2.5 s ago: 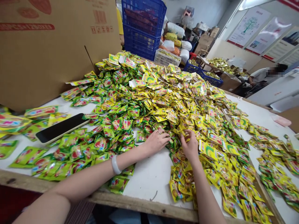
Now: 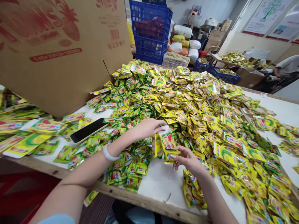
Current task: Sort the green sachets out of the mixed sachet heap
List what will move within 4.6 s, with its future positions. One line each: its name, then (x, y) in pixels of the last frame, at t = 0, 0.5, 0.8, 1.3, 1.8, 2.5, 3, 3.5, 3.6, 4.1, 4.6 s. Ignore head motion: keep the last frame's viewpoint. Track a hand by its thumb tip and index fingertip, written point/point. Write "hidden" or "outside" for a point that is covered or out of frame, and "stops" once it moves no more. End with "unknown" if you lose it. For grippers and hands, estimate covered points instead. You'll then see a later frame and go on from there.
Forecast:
small yellow watermelon carton: (167, 141) (165, 145) (170, 152) (171, 158) (173, 157) hidden hidden hidden hidden hidden hidden
yellow and green sachet pair: (172, 155) (195, 145) (180, 151) (175, 157) hidden hidden hidden hidden hidden hidden hidden
small yellow watermelon carton: (157, 145) (157, 145) (157, 145) (157, 145) (157, 145) (157, 145) (157, 145) (157, 145) (157, 145) (157, 145) (168, 143)
green sachet: hidden hidden hidden hidden hidden (185, 148) (208, 136) (203, 133) (186, 138) (182, 139) (191, 142)
yellow sachet: hidden hidden hidden hidden hidden hidden (200, 158) (187, 143) (179, 140) (178, 139) hidden
left hand: (165, 129)/(166, 127) (175, 148)/(174, 147) (179, 165)/(180, 159) (175, 172)/(179, 159) (174, 177)/(179, 151) (174, 155)/(176, 153) (193, 167)/(202, 163) (183, 143)/(187, 144) (180, 141)/(184, 141) (177, 146)/(181, 141) (176, 143)/(163, 129)
right hand: (172, 158)/(172, 153) (189, 151)/(190, 147) (181, 155)/(176, 152) (181, 161)/(179, 163) (176, 165)/(173, 172) (187, 150)/(189, 149) (214, 141)/(215, 139) (207, 145)/(208, 139) (193, 149)/(190, 142) (185, 154)/(187, 138) (191, 145)/(194, 147)

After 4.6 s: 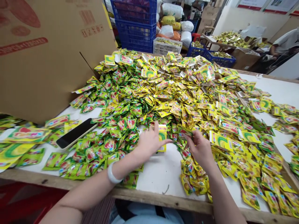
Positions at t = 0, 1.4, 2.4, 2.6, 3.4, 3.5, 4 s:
small yellow watermelon carton: (162, 138) (166, 153) hidden hidden hidden hidden hidden
green sachet: (185, 133) (175, 153) hidden hidden hidden hidden hidden
green sachet: hidden hidden hidden (197, 137) (168, 139) (176, 135) (179, 133)
yellow sachet: hidden hidden (110, 98) (116, 101) (160, 141) (169, 149) (167, 144)
left hand: (169, 137)/(156, 124) (174, 168)/(173, 162) (123, 107)/(118, 97) (118, 107)/(116, 103) (151, 120)/(153, 118) (154, 125)/(156, 125) (170, 150)/(166, 144)
right hand: (185, 137)/(188, 138) (176, 154)/(172, 153) unknown

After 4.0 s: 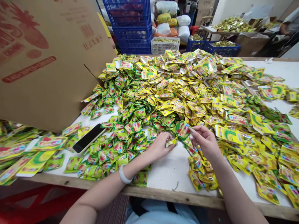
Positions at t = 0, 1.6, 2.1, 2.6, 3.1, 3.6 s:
green sachet: (183, 129) (182, 140) (189, 136) (186, 137) (184, 138) (177, 141)
small yellow watermelon carton: (72, 129) (72, 129) (72, 129) (81, 124) (115, 134) (167, 148)
left hand: (177, 147)/(172, 142) (139, 127)/(129, 116) (138, 118)/(134, 108) (90, 123)/(81, 121) unknown
right hand: (191, 131)/(191, 132) (180, 141)/(181, 142) (186, 141)/(187, 138) (185, 141)/(184, 138) (185, 140)/(184, 137) (180, 145)/(177, 142)

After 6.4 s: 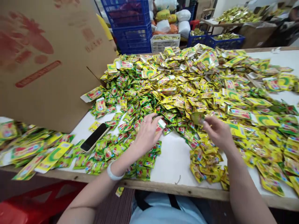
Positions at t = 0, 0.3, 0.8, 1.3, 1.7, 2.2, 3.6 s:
small yellow watermelon carton: (158, 127) (155, 129) (155, 129) (155, 129) (155, 129) (158, 126) (173, 146)
green sachet: (198, 118) (226, 109) (204, 116) (179, 125) (179, 127) (184, 133) (182, 146)
yellow sachet: hidden (210, 143) (186, 126) (171, 123) hidden hidden hidden
left hand: (162, 131)/(161, 118) (208, 149)/(206, 137) (187, 125)/(180, 125) (173, 119)/(178, 122) (179, 131)/(178, 123) (164, 131)/(157, 119) (181, 160)/(176, 158)
right hand: (195, 130)/(194, 130) (231, 115)/(232, 115) (205, 125)/(207, 121) (186, 137)/(181, 135) (183, 138)/(180, 130) (185, 139)/(184, 138) (183, 147)/(182, 147)

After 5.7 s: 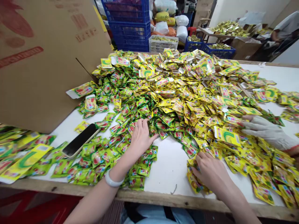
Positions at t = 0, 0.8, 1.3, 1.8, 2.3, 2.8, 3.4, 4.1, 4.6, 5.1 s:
yellow and green sachet pair: hidden (166, 133) (170, 133) (170, 137) (180, 131) (189, 128) (186, 131) (182, 134) (194, 131) (177, 142)
small yellow watermelon carton: (166, 94) (166, 94) (166, 94) (166, 94) (164, 91) (175, 119) (159, 128) (155, 125) (165, 147) (166, 147)
left hand: (156, 134)/(149, 121) (164, 131)/(167, 132) (165, 131)/(168, 135) (165, 134)/(169, 140) (165, 95)/(166, 85) (171, 119)/(173, 116) (157, 128)/(169, 130) (152, 126)/(155, 122) (174, 157)/(174, 156) (177, 163)/(173, 153)
right hand: (191, 162)/(197, 166) (168, 140)/(163, 133) (173, 134)/(179, 139) (168, 140)/(172, 129) (176, 135)/(175, 133) (184, 130)/(182, 126) (172, 149)/(162, 148) (181, 129)/(181, 133) (187, 130)/(189, 130) (178, 148)/(172, 141)

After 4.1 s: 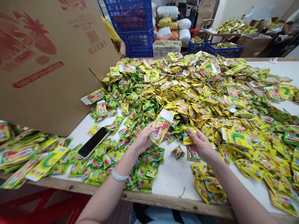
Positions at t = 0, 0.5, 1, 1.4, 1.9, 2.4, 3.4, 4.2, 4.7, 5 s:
yellow and green sachet pair: (189, 136) (201, 133) (185, 144) (179, 142) hidden hidden hidden hidden hidden hidden
small yellow watermelon carton: (162, 127) (172, 149) (174, 149) (175, 151) (174, 148) hidden hidden hidden hidden hidden
green and yellow sachet pair: hidden hidden hidden hidden hidden hidden (177, 131) (184, 145) (187, 137) (190, 136)
small yellow watermelon carton: (101, 108) (101, 108) (101, 108) (101, 108) (101, 108) (101, 108) (101, 108) (101, 108) (100, 107) (104, 101)
left hand: (159, 128)/(162, 124) (182, 158)/(182, 157) (185, 165)/(180, 155) (182, 168)/(177, 163) (182, 167)/(178, 160) (181, 149)/(177, 142) (176, 134)/(177, 131) (182, 144)/(181, 142) (106, 108)/(94, 107) (111, 108)/(104, 101)
right hand: (188, 130)/(188, 135) (195, 131)/(196, 131) (186, 149)/(180, 142) (181, 146)/(182, 147) (179, 150)/(178, 156) (207, 134)/(213, 130) (188, 143)/(183, 138) (183, 146)/(179, 136) (186, 140)/(187, 141) (187, 139)/(188, 138)

